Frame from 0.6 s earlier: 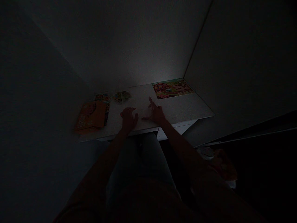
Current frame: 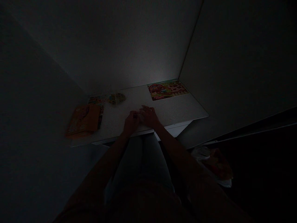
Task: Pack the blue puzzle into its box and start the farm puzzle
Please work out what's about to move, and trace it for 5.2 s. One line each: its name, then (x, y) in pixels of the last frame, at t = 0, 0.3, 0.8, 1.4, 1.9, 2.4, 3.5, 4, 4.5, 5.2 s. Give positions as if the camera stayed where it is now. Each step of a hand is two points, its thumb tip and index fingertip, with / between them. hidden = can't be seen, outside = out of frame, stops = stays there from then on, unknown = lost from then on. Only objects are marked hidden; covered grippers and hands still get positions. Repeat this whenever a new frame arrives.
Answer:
clear plastic zip bag: (140, 115) (136, 112) (135, 113) (135, 116) (133, 115) (134, 114) (123, 103) (126, 108) (130, 113) (124, 112)
farm jigsaw puzzle: (168, 90) (168, 90) (165, 93) (159, 107) (158, 105) (158, 108) (145, 111) (140, 118) stops
green and blue puzzle chunk: hidden hidden hidden hidden (158, 111) (156, 95) (161, 114) (160, 118) (147, 106) (131, 113)
left hand: (138, 116)/(135, 114) (127, 112)/(124, 108) (127, 111)/(123, 108) (127, 118)/(127, 115) (125, 115)/(122, 114) (123, 115)/(121, 114) (111, 104)/(111, 103) unknown
right hand: (141, 118)/(137, 112) (145, 108)/(144, 105) (151, 110)/(155, 103) (154, 127)/(153, 124) (153, 111)/(153, 110) (155, 91)/(158, 92) (158, 112)/(160, 109) (159, 126)/(156, 120) (145, 103)/(145, 104) (133, 109)/(128, 93)

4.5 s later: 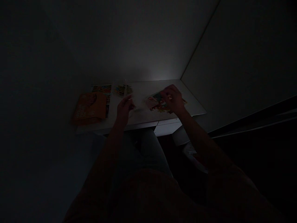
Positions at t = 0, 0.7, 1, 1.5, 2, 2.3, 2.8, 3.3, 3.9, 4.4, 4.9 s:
clear plastic zip bag: (142, 103) (138, 101) (135, 101) (135, 108) (136, 109) (136, 110) (136, 110) (136, 109) (133, 111) stops
green and blue puzzle chunk: (160, 97) (144, 103) (129, 100) (130, 109) (131, 111) (131, 112) hidden hidden hidden hidden hidden
small dark puzzle piece: hidden hidden hidden hidden hidden (167, 110) (164, 88) hidden hidden hidden hidden
left hand: (132, 100)/(131, 97) (128, 97)/(125, 93) (124, 101)/(123, 98) (128, 105)/(124, 102) (128, 108)/(124, 104) (129, 109)/(125, 105) (129, 108)/(125, 104) (129, 105)/(124, 102) (125, 105)/(118, 103) stops
right hand: (159, 95)/(157, 96) (147, 99)/(143, 84) (151, 97)/(148, 92) (167, 120)/(163, 112) (167, 118)/(164, 117) (168, 110)/(167, 110) (161, 88)/(166, 88) (143, 98)/(142, 95) (160, 115)/(157, 111) (161, 111)/(154, 110) (161, 107)/(156, 106)

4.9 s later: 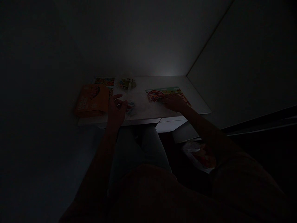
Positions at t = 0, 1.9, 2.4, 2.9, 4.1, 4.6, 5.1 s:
red patterned puzzle chunk: hidden hidden hidden hidden hidden (182, 105) (177, 98)
left hand: (127, 100)/(121, 97) (126, 102)/(124, 104) stops
right hand: (165, 104)/(160, 102) (171, 108)/(176, 106) unknown

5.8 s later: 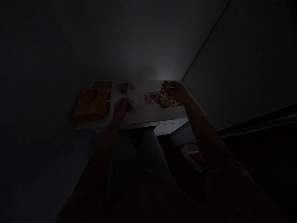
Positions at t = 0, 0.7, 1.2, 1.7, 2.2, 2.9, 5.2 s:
yellow and red puzzle chunk: hidden (174, 102) (174, 101) (173, 100) (172, 99) (155, 85) (135, 103)
left hand: (130, 97)/(128, 104) (123, 102)/(122, 107) (122, 105)/(120, 109) (122, 105)/(121, 110) stops
right hand: (162, 89)/(164, 88) (166, 99)/(171, 98) unknown

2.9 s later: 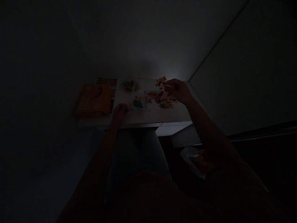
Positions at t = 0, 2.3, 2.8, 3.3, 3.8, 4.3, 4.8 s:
yellow and red puzzle chunk: (161, 84) (139, 102) (140, 102) (140, 102) hidden hidden hidden
green corner puzzle chunk: hidden (174, 95) (172, 92) (173, 86) (140, 98) hidden hidden
small green puzzle piece: hidden hidden hidden hidden hidden (169, 93) (163, 91)
right hand: (163, 88)/(163, 85) (163, 101)/(172, 95) (166, 96)/(171, 94) (168, 84)/(174, 81) (144, 98)/(139, 94) (162, 99)/(169, 97) (159, 100)/(166, 94)

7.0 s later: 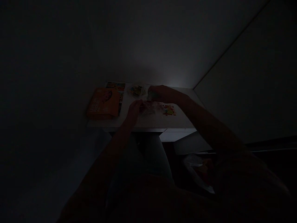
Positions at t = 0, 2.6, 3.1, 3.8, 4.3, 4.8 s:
multicolored bunch of puzzle pieces: (169, 110) (166, 109) (167, 107) (174, 94) (150, 100) hidden
left hand: (143, 99)/(141, 104) (130, 102)/(128, 107) (130, 103)/(129, 108) (136, 98)/(134, 105) (142, 98)/(141, 103) (132, 100)/(131, 107)
right hand: (152, 100)/(147, 95) (166, 117)/(166, 106) (165, 114)/(165, 105) (168, 96)/(173, 88) (147, 106)/(141, 96) (166, 93)/(164, 91)

